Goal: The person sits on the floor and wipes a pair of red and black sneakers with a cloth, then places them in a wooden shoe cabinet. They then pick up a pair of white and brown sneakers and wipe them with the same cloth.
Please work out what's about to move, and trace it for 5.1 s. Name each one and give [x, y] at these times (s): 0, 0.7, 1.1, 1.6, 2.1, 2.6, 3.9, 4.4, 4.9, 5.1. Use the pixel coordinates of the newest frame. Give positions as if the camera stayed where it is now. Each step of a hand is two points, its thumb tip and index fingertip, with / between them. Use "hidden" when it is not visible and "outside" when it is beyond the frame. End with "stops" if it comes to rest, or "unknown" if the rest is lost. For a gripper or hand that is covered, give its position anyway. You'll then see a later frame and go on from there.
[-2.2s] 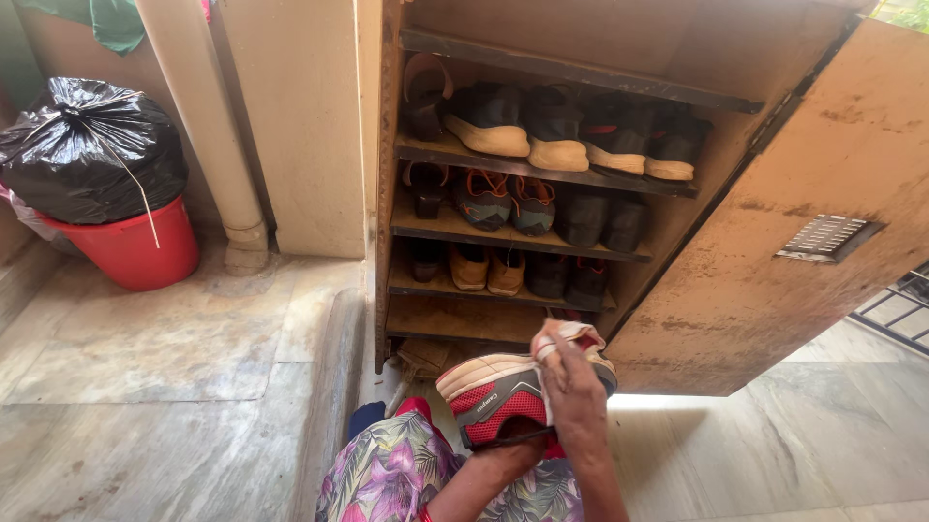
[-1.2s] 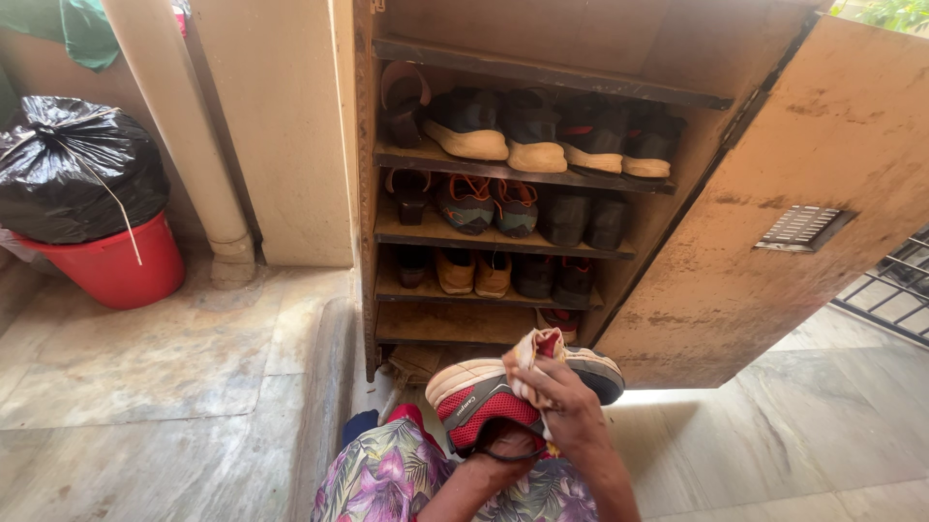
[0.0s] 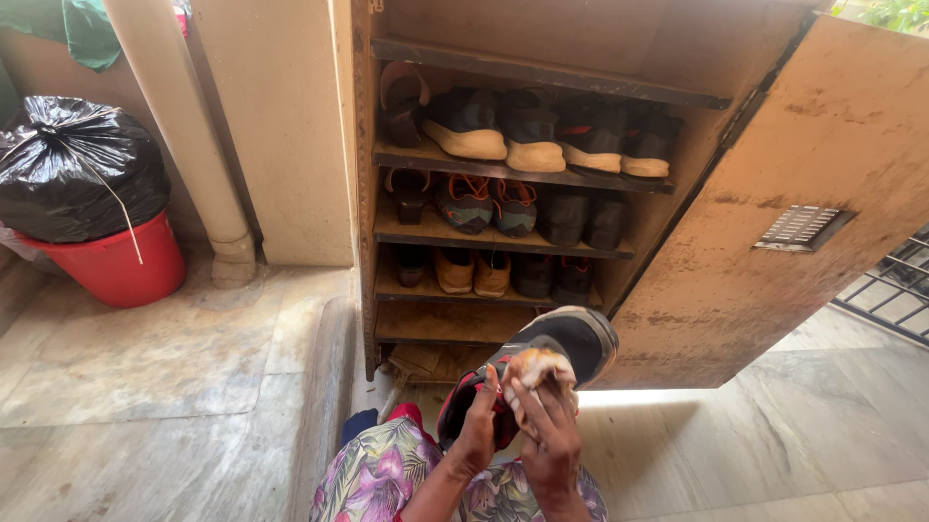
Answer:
red, grey and black sneaker: [525, 370] [508, 357] [481, 358] [484, 363] [514, 398] [509, 394] [482, 382] [473, 371] [483, 382] [483, 379]
stained white and red cloth: [537, 373] [517, 384] [527, 439] [516, 472] [589, 414] [539, 378] [522, 366] [504, 372] [505, 363] [525, 368]
left hand: [485, 371]/[530, 366] [451, 356]/[511, 359] [421, 352]/[468, 340] [434, 343]/[483, 344] [513, 378]/[521, 389] [501, 374]/[526, 370] [472, 357]/[492, 354] [483, 377]/[505, 373] [449, 354]/[490, 355] [451, 359]/[482, 356]
right hand: [528, 416]/[518, 385] [503, 421]/[499, 394] [527, 445]/[540, 414] [535, 427]/[513, 408] [598, 390]/[586, 401] [508, 366]/[523, 357] [488, 377]/[502, 351] [496, 347]/[499, 344] [468, 403]/[471, 377] [484, 408]/[498, 385]

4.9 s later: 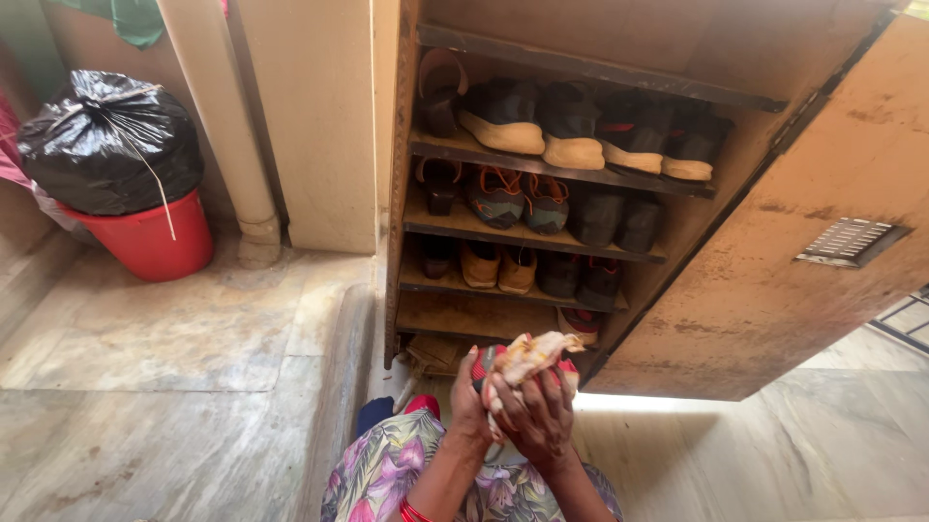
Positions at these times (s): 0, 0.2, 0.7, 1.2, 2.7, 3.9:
red, grey and black sneaker: [505, 380] [505, 378] [511, 378] [526, 377] [500, 380] [536, 390]
stained white and red cloth: [531, 364] [550, 371] [570, 387] [595, 390] [559, 393] [558, 367]
left hand: [472, 349]/[514, 354] [474, 355]/[505, 354] [465, 361]/[488, 354] [472, 365]/[497, 353] [507, 370]/[539, 384] [576, 443]/[554, 450]
right hand: [490, 402]/[495, 375] [506, 407]/[523, 386] [546, 408]/[587, 392] [596, 409]/[615, 389] [532, 434]/[547, 397] [554, 358]/[559, 336]

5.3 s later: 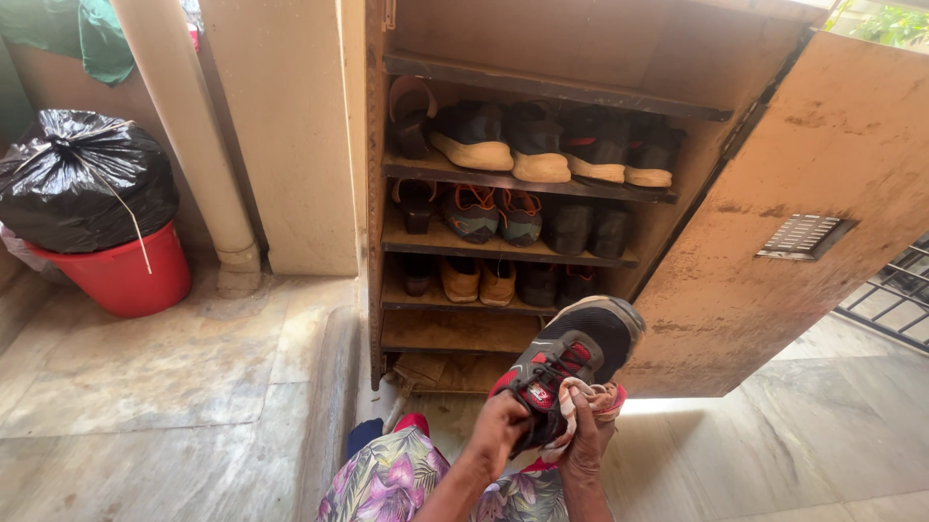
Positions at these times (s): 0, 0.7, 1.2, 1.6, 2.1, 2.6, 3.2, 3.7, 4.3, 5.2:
red, grey and black sneaker: [563, 368] [509, 384] [499, 388] [519, 394] [508, 393] [505, 392] [524, 394] [509, 395] [500, 377] [487, 356]
stained white and red cloth: [586, 406] [601, 363] [531, 361] [545, 355] [556, 349] [523, 360] [491, 369] [556, 348] [542, 366] [560, 445]
left hand: [524, 403]/[530, 395] [545, 415]/[551, 419] [541, 408]/[540, 384] [553, 423]/[551, 404] [547, 413]/[543, 390] [541, 404]/[541, 383] [542, 412]/[545, 401] [504, 384]/[537, 392] [455, 361]/[508, 355] [436, 358]/[482, 344]
right hand: [580, 393]/[599, 383] [580, 372]/[607, 341] [495, 393]/[508, 356] [513, 379]/[524, 352] [523, 375]/[532, 349] [489, 392]/[494, 367] [476, 389]/[476, 369] [559, 347]/[562, 337] [523, 403]/[529, 378] [558, 422]/[548, 423]

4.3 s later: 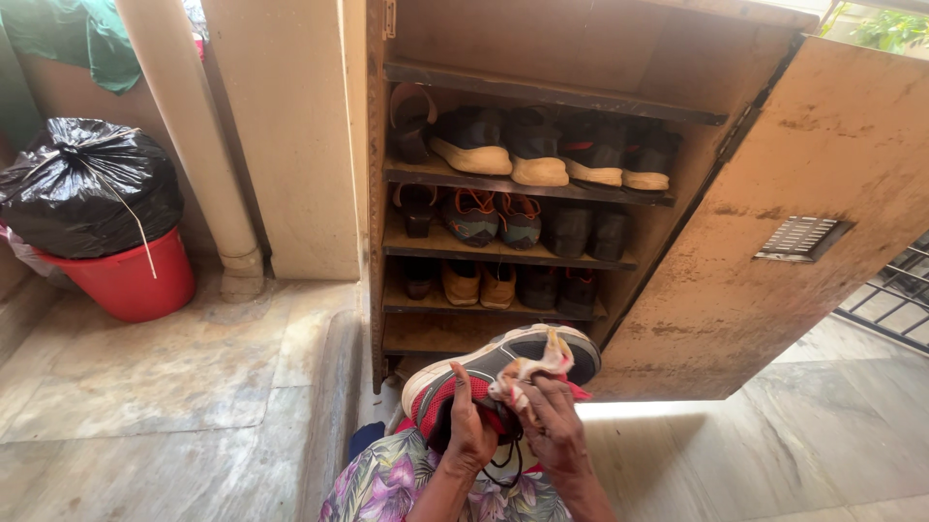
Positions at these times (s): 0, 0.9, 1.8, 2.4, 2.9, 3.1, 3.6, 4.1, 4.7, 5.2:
red, grey and black sneaker: [496, 381] [483, 360] [480, 361] [508, 360] [491, 366] [492, 371] [483, 369] [488, 375] [482, 383] [481, 380]
stained white and red cloth: [537, 370] [556, 449] [512, 450] [563, 426] [545, 437] [571, 372] [515, 372] [543, 327] [551, 328] [532, 332]
left hand: [451, 366]/[504, 359] [432, 363]/[478, 349] [436, 366]/[478, 348] [463, 375]/[509, 363] [436, 372]/[475, 358] [451, 369]/[485, 360] [440, 368]/[482, 367] [463, 372]/[487, 364] [473, 377]/[497, 373] [469, 375]/[493, 366]
right hand: [519, 407]/[525, 382] [554, 426]/[545, 427] [496, 435]/[502, 430] [522, 406]/[547, 407] [536, 416]/[537, 412] [567, 373]/[579, 360] [492, 414]/[486, 375] [540, 337]/[551, 310] [531, 324]/[545, 308] [483, 354]/[497, 331]

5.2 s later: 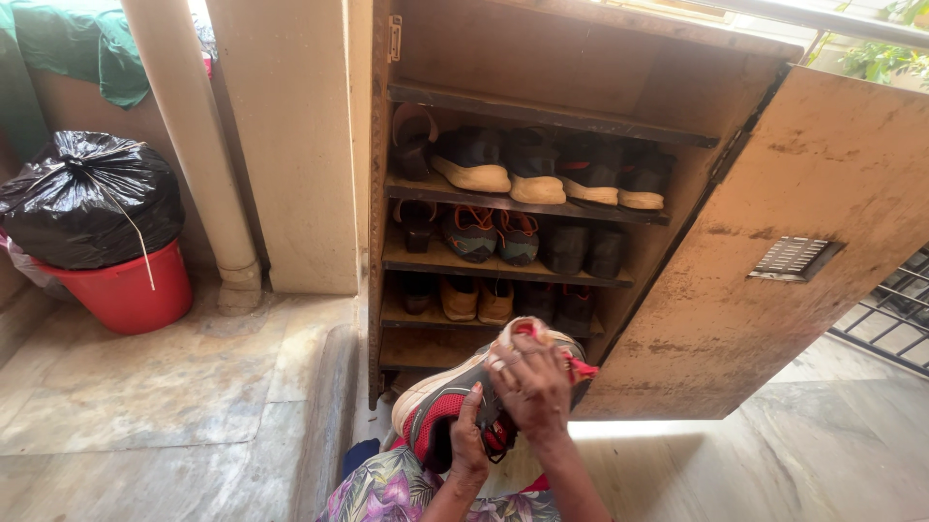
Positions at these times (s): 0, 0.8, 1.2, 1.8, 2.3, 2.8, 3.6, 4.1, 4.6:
red, grey and black sneaker: [482, 396] [493, 392] [490, 376] [486, 387] [485, 394] [487, 383] [477, 379] [461, 364] [480, 370]
stained white and red cloth: [534, 348] [556, 359] [523, 385] [518, 342] [510, 385] [516, 371] [515, 394] [485, 400] [499, 462]
left hand: [470, 390]/[494, 382] [455, 389]/[476, 377] [451, 384]/[468, 371] [448, 385]/[477, 370] [448, 386]/[482, 375] [443, 383]/[476, 369] [433, 381]/[457, 368] [410, 375]/[437, 365] [417, 377]/[460, 363]
right hand: [485, 369]/[499, 347] [537, 362]/[573, 338] [512, 403]/[523, 373] [486, 369]/[499, 332] [487, 399]/[499, 371] [509, 370]/[524, 344] [511, 408]/[509, 385] [473, 428]/[474, 400] [503, 417]/[489, 407]

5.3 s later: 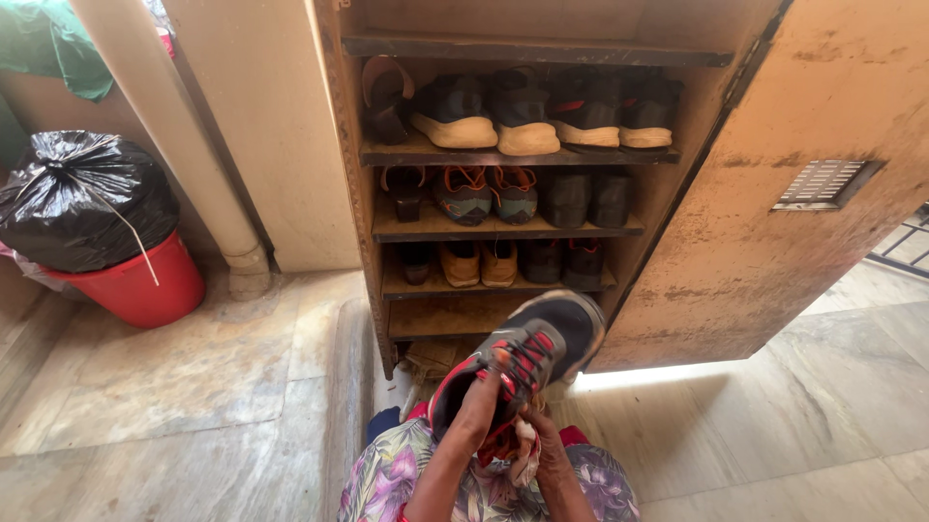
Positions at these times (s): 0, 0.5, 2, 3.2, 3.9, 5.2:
red, grey and black sneaker: [517, 368] [506, 359] [494, 364] [466, 334] [448, 341] [538, 353]
stained white and red cloth: [524, 449] [537, 427] [543, 299] [497, 363] [521, 388] [603, 360]
left hand: [499, 349]/[525, 381] [521, 376]/[518, 376] [494, 358]/[505, 349] [444, 345]/[470, 385] [403, 345]/[429, 325] [535, 393]/[532, 373]
right hand: [523, 405]/[510, 390] [546, 382]/[530, 382] [539, 302]/[555, 274] [484, 371]/[493, 334] [498, 412]/[533, 386] [621, 308]/[600, 298]

